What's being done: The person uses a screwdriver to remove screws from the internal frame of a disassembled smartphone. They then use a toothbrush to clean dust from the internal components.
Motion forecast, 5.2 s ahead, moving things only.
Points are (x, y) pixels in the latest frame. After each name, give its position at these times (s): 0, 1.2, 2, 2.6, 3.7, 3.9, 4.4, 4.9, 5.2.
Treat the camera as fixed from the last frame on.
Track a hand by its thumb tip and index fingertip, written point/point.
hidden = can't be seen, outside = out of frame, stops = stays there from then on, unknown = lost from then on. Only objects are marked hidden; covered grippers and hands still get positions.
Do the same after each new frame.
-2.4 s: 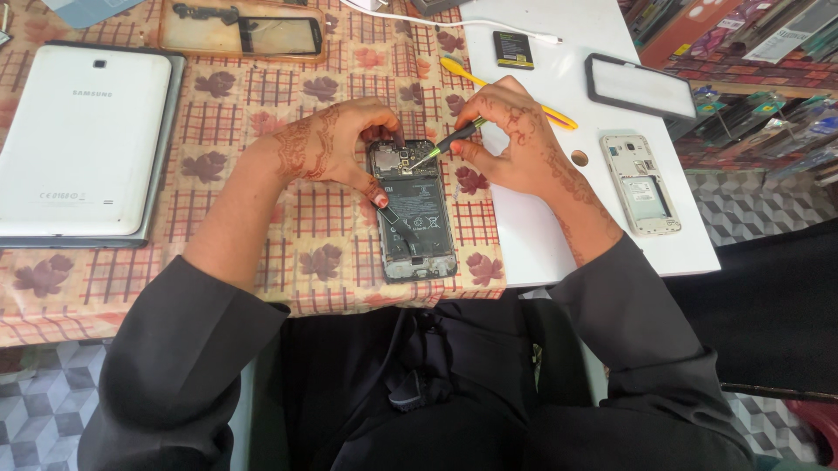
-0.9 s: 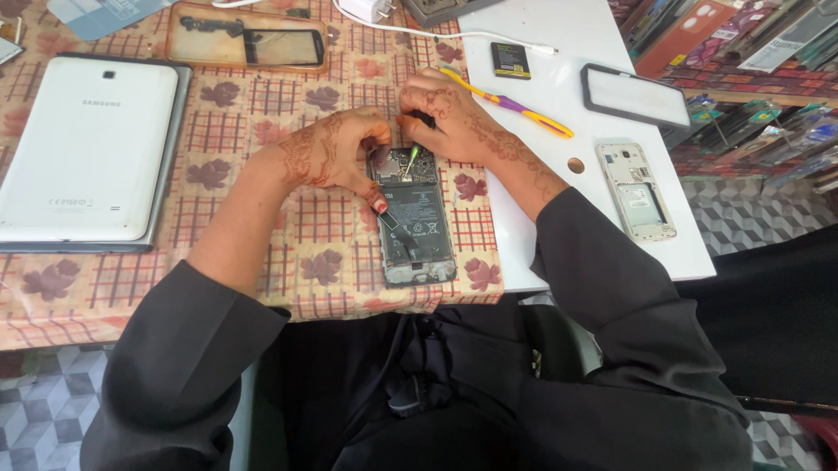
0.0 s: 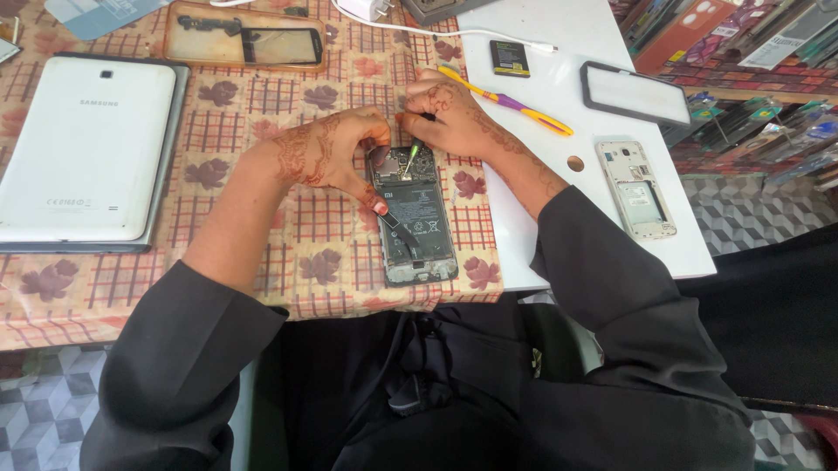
black and green screwdriver: (414, 150) (435, 116) (456, 56) (459, 120) (434, 121) (435, 120) (432, 121) (433, 116) (441, 90)
left hand: (378, 214)/(373, 158) (379, 214)/(393, 139) (374, 216)/(376, 143) stops
right hand: (403, 122)/(426, 125) (430, 77)/(449, 87) (465, 29)/(484, 57) (458, 154)/(457, 97) (446, 128)/(450, 109) (445, 127)/(450, 108) (443, 129)/(446, 110) (443, 116)/(446, 102) (453, 71)/(460, 46)

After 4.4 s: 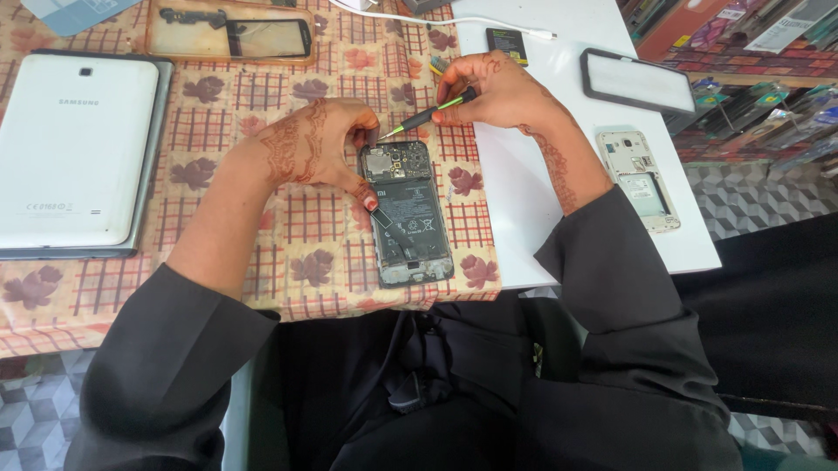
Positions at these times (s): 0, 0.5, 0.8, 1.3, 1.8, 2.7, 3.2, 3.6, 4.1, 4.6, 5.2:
black and green screwdriver: (427, 115) (428, 110) (434, 82) (434, 83) (420, 83) (416, 83) (396, 100) (412, 101) (401, 105) stops
right hand: (438, 123)/(441, 104) (438, 110)/(441, 95) (447, 63)/(454, 37) (445, 58)/(451, 8) (432, 63)/(440, 13) (429, 67)/(435, 18) (393, 122)/(396, 56) (408, 109)/(432, 60) (385, 133)/(408, 66) (395, 129)/(408, 64) (415, 115)/(420, 45)

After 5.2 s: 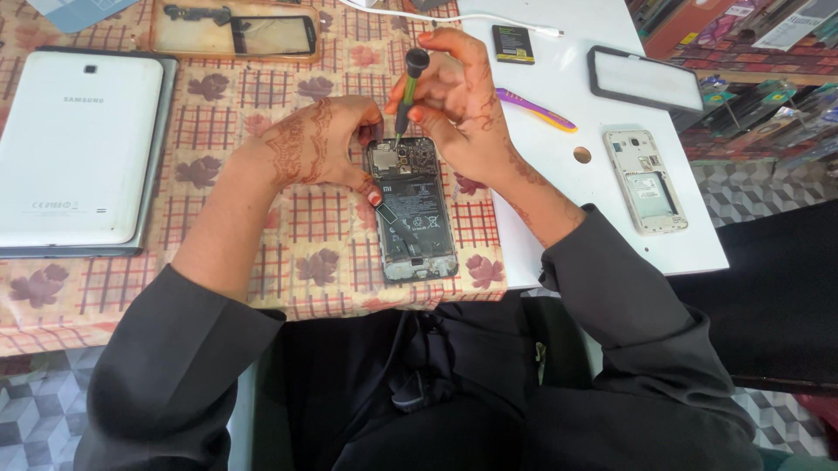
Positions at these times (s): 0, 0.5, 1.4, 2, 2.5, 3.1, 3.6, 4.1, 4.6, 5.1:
black and green screwdriver: (407, 99) (406, 101) (404, 99) (410, 93) (404, 101) (380, 254) (375, 238) (467, 72) (443, 117) (438, 122)
left hand: (373, 204)/(366, 140) (376, 204)/(367, 140) (377, 207)/(364, 142) (374, 204)/(363, 137) (376, 204)/(370, 133) (369, 191)/(371, 127) (360, 183)/(390, 128) (385, 163)/(390, 138) stops
right hand: (418, 112)/(424, 42) (406, 123)/(417, 67) (403, 125)/(415, 61) (414, 114)/(424, 45) (408, 117)/(413, 48) (374, 188)/(361, 184) (384, 255)/(376, 229) (429, 99)/(485, 22) (415, 137)/(446, 89) (413, 139)/(445, 94)

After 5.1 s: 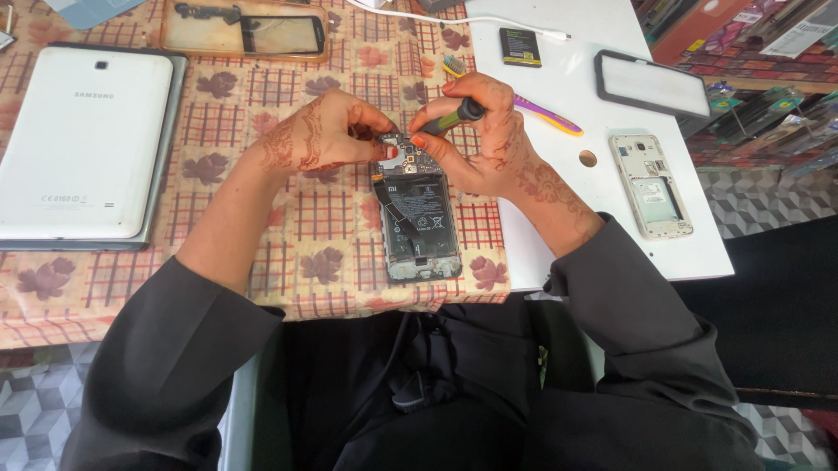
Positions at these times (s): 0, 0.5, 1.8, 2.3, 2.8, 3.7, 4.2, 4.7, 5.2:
black and green screwdriver: (445, 122) (446, 122) (425, 129) (421, 135) (423, 129) (425, 139) (428, 128) (429, 124) (427, 118)
left hand: (393, 160)/(397, 141) (393, 161)/(393, 140) (390, 159)/(393, 134) (385, 162)/(389, 137) (385, 167)/(393, 141) (389, 142)/(396, 142) stops
right hand: (420, 139)/(452, 94) (420, 137)/(453, 95) (410, 154)/(419, 126) (404, 162)/(414, 137) (409, 154)/(423, 128) (410, 161)/(413, 147) (420, 147)/(419, 140) (420, 144)/(420, 132) (407, 148)/(424, 121)

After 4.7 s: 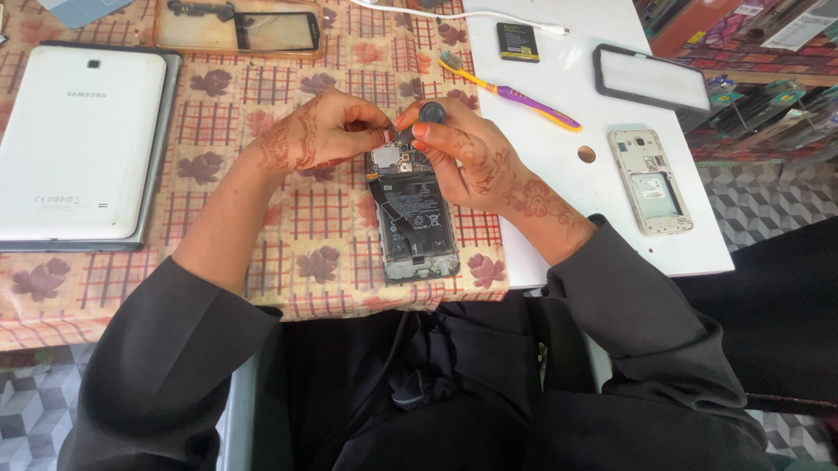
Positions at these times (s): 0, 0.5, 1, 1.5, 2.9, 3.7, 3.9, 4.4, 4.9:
phone motherboard: (399, 156) (398, 156) (400, 157) (396, 159) (401, 142) (329, 82) (328, 88) (332, 94) (332, 101)
left hand: (388, 141)/(394, 135) (389, 143)/(391, 139) (387, 145)/(393, 139) (385, 144)/(390, 142) (388, 133)/(393, 132) (300, 80)/(299, 77) (297, 87)/(297, 80) (301, 99)/(305, 87) (303, 122)/(303, 99)
right hand: (417, 141)/(415, 130) (404, 146)/(419, 118) (411, 143)/(430, 112) (407, 150)/(405, 139) (427, 125)/(433, 102) (423, 125)/(441, 100) (424, 125)/(440, 100) (421, 131)/(432, 101) (417, 134)/(426, 105)

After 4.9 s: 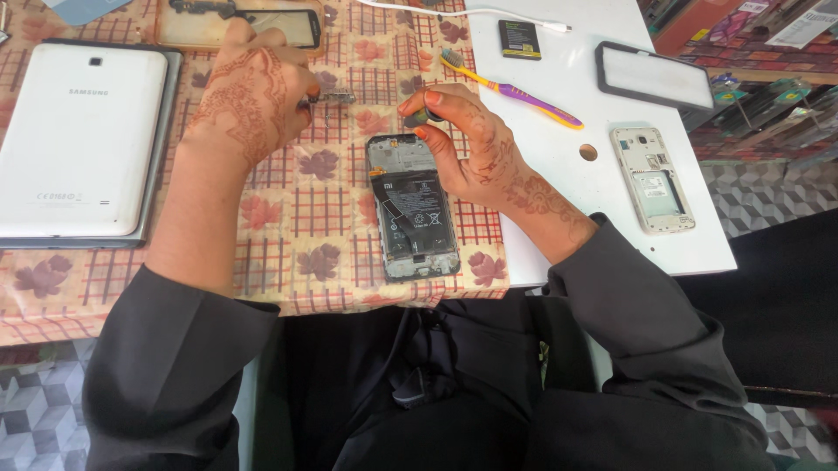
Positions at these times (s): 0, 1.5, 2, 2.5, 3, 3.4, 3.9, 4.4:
black and green screwdriver: (420, 116) (407, 115) (402, 121) (400, 122) (400, 122) (399, 127) (409, 124) (478, 86)
phone motherboard: (331, 98) (348, 88) (362, 89) (363, 89) (364, 91) (353, 75) (322, 65) (371, 94)
left hand: (302, 119)/(303, 97) (321, 101)/(321, 82) (334, 105)/(335, 83) (335, 105)/(336, 82) (334, 106)/(337, 83) (328, 90)/(324, 65) (291, 40)/(296, 61) (349, 82)/(358, 78)
right hand: (417, 132)/(426, 101) (411, 131)/(432, 125) (403, 136)/(425, 132) (404, 139)/(423, 134) (403, 136)/(424, 132) (403, 137)/(426, 130) (403, 134)/(432, 122) (451, 77)/(476, 47)

